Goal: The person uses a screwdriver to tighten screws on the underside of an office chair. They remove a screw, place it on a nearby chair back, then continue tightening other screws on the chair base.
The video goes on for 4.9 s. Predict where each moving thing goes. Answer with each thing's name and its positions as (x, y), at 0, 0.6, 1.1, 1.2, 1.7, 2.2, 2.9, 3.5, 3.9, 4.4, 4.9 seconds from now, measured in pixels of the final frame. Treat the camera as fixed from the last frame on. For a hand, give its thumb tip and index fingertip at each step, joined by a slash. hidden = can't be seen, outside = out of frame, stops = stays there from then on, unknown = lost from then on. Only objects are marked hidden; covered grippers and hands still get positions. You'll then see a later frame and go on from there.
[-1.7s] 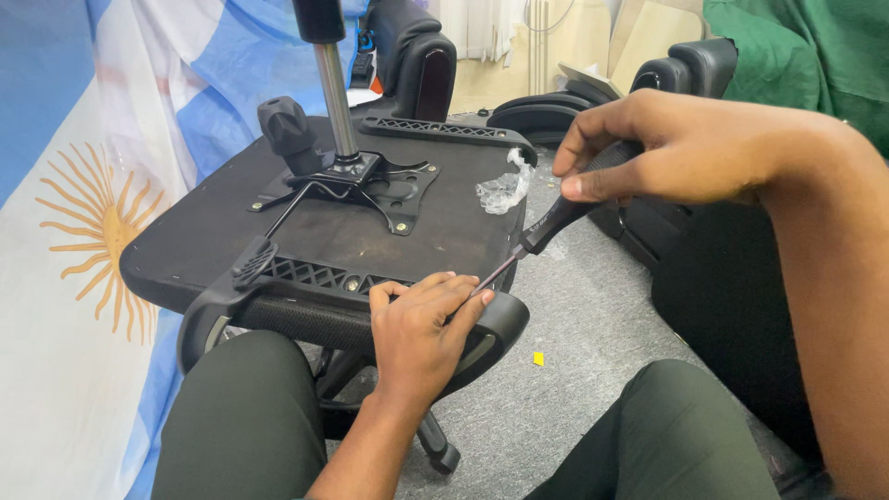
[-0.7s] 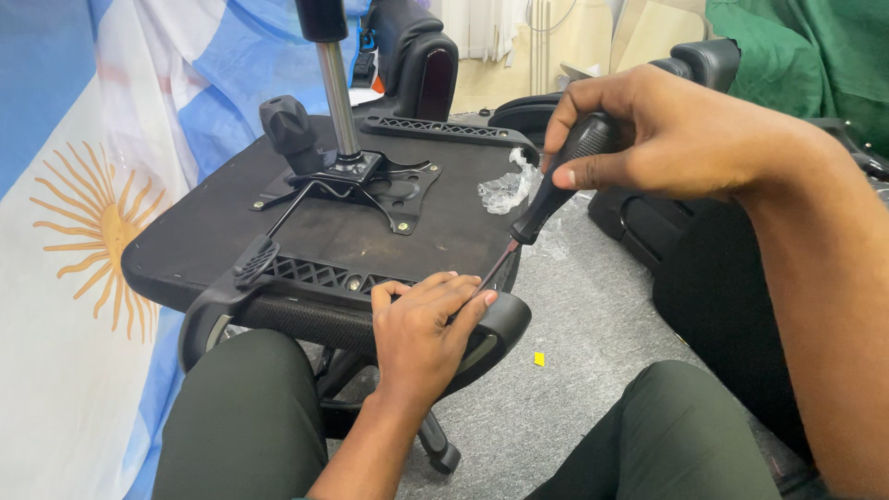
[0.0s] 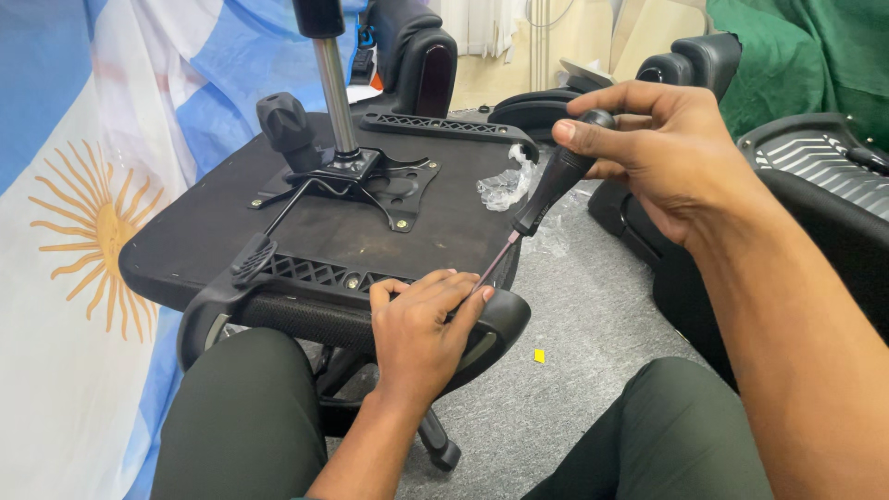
right hand: (571, 137)/(574, 115) (581, 130)/(577, 98) (604, 121)/(596, 96) (608, 127)/(590, 103) (630, 120)/(598, 110) (614, 118)/(600, 107) (617, 139)/(614, 118) (606, 116)/(594, 95) (616, 109)/(575, 102) (605, 92)/(553, 102) (596, 79)/(565, 99)

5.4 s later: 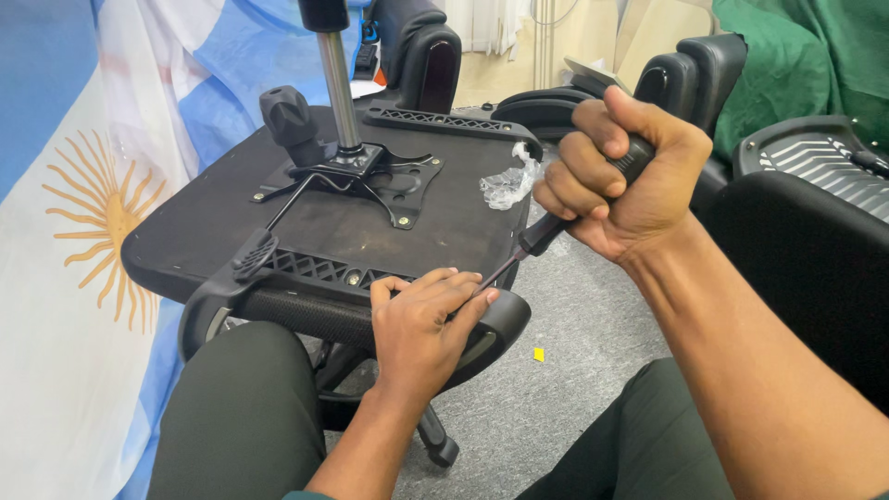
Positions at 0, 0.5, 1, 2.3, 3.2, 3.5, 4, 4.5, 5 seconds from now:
black-handled screwdriver: (557, 222) (542, 214) (531, 178) (560, 199) (512, 175) (514, 173) (529, 180) (534, 185) (544, 184)
right hand: (614, 76)/(628, 157) (603, 32)/(604, 124) (594, 66)/(561, 85) (623, 88)/(606, 108) (566, 75)/(534, 89) (566, 69)/(528, 80) (575, 76)/(563, 73) (574, 110)/(565, 91) (590, 105)/(576, 90)

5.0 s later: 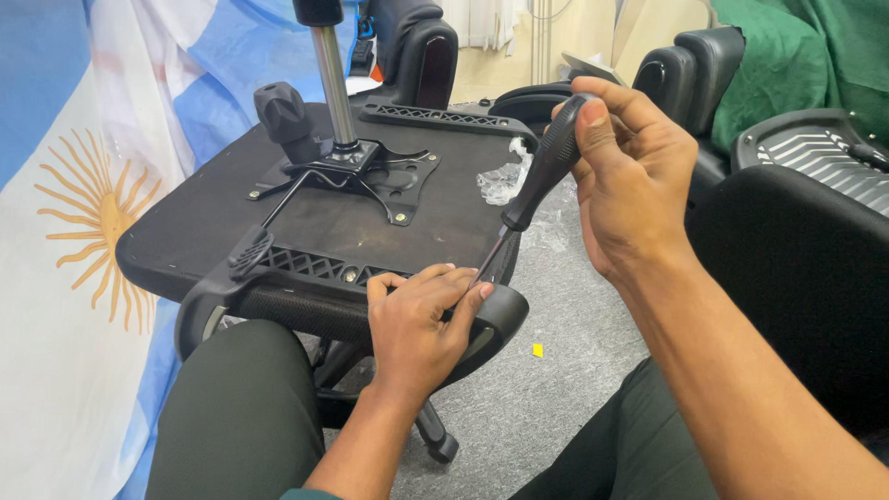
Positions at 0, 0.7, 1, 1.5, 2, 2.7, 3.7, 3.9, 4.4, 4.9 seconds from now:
black-handled screwdriver: (539, 179) (545, 178) (565, 205) (563, 200) (565, 198) (553, 188) (519, 166) (504, 173) (500, 178) (488, 179)
left hand: (488, 287)/(478, 291) (485, 287)/(477, 286) (488, 288)/(479, 286) (487, 287)/(481, 284) (487, 286)/(480, 285) (487, 286)/(478, 283) (464, 295)/(465, 285) (463, 294)/(463, 284) (464, 296)/(458, 286) (470, 295)/(462, 282)
right hand: (584, 99)/(570, 83) (600, 102)/(573, 103) (650, 146)/(611, 134) (660, 122)/(615, 120) (670, 135)/(612, 129) (596, 119)/(587, 114) (543, 102)/(534, 45) (522, 117)/(510, 64) (498, 126)/(496, 78) (474, 139)/(463, 69)

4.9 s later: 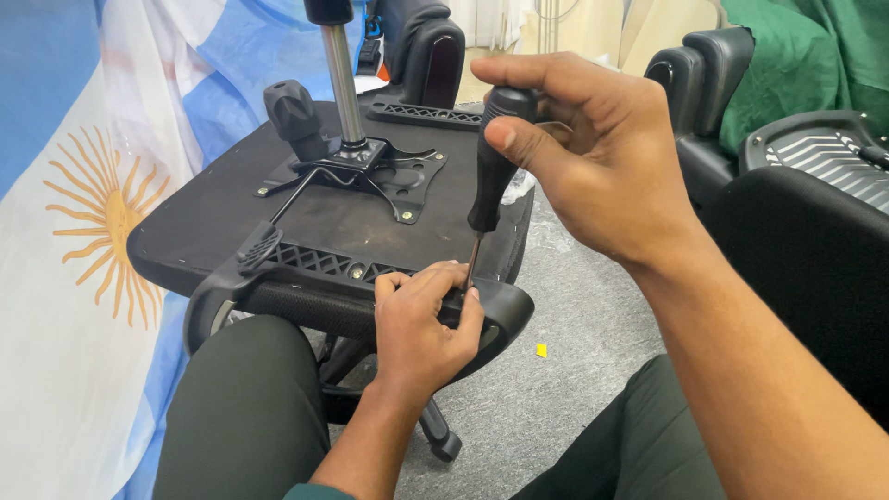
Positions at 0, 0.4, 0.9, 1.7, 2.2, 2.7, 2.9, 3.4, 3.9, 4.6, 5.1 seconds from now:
black-handled screwdriver: (493, 178) (487, 172) (476, 178) (480, 207) (479, 191) (501, 168) (490, 174) (487, 184) (488, 179) (486, 178) (481, 184)
left hand: (473, 294)/(465, 281) (472, 292)/(465, 285) (474, 287)/(465, 283) (491, 296)/(467, 285) (479, 287)/(467, 286) stops
right hand: (480, 138)/(470, 67) (487, 122)/(468, 56) (491, 126)/(454, 73) (470, 118)/(485, 120) (476, 123)/(468, 150) (510, 79)/(490, 63) (476, 117)/(482, 81) (474, 132)/(475, 81) (476, 122)/(470, 64) (509, 122)/(482, 93) (464, 141)/(467, 81)

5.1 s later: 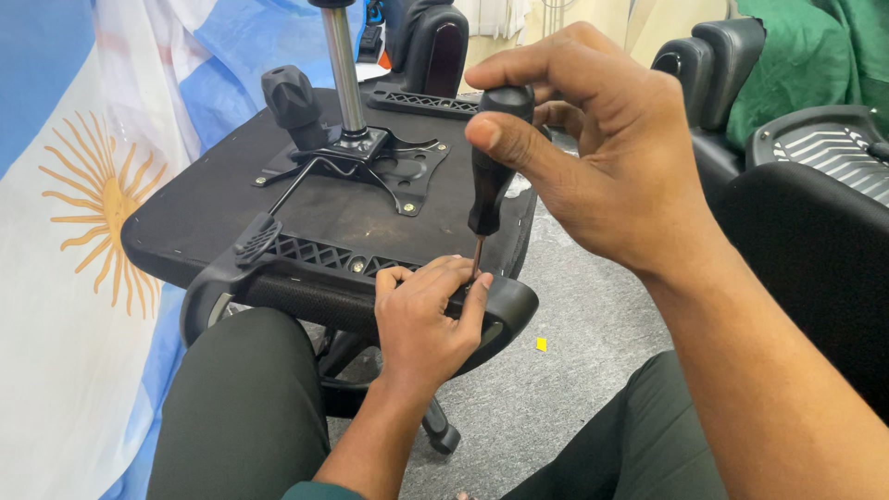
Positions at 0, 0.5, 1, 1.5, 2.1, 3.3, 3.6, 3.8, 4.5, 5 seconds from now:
black-handled screwdriver: (492, 181) (492, 180) (494, 178) (493, 178) (498, 186) (490, 190) (505, 182) (513, 192) (516, 191) (504, 186)
right hand: (475, 136)/(479, 73) (494, 123)/(467, 77) (509, 126)/(489, 84) (488, 116)/(479, 60) (499, 138)/(493, 87) (455, 170)/(467, 135) (514, 186)/(492, 169) (514, 174)/(518, 161) (501, 151)/(523, 135) (523, 191)/(510, 170)

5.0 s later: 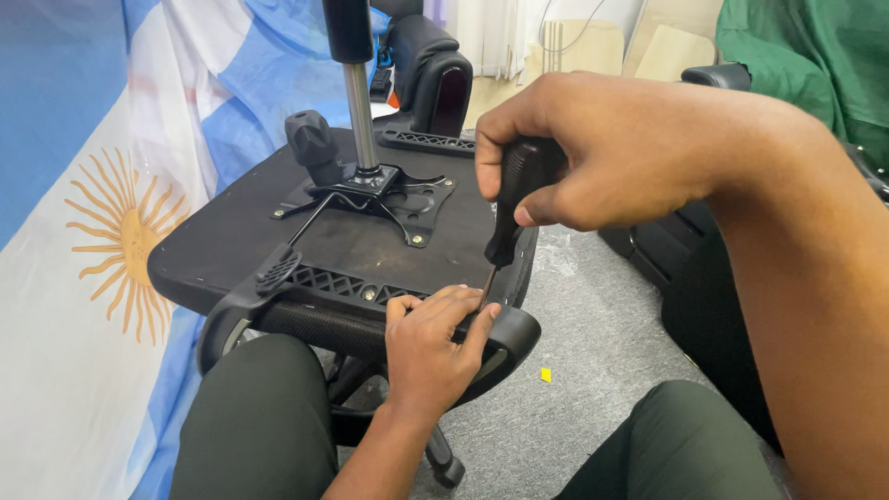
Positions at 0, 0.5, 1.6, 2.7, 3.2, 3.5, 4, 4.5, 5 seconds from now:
black-handled screwdriver: (511, 215) (526, 221) (529, 222) (525, 212) (515, 219) (508, 252) (508, 222) (494, 216) (500, 226)
left hand: (494, 310)/(481, 304) (498, 311)/(482, 304) (502, 309)/(487, 302) (480, 346)/(478, 337) (508, 398)/(514, 376) (517, 401)/(527, 366) (544, 419)/(565, 365) (500, 315)/(490, 296) (499, 311)/(475, 301)
right hand: (529, 220)/(517, 201) (533, 187)/(555, 179) (536, 214)/(540, 199) (534, 200)/(532, 183) (525, 204)/(527, 194) (494, 241)/(496, 228) (488, 213)/(505, 175) (484, 208)/(495, 137) (505, 181)/(490, 127)

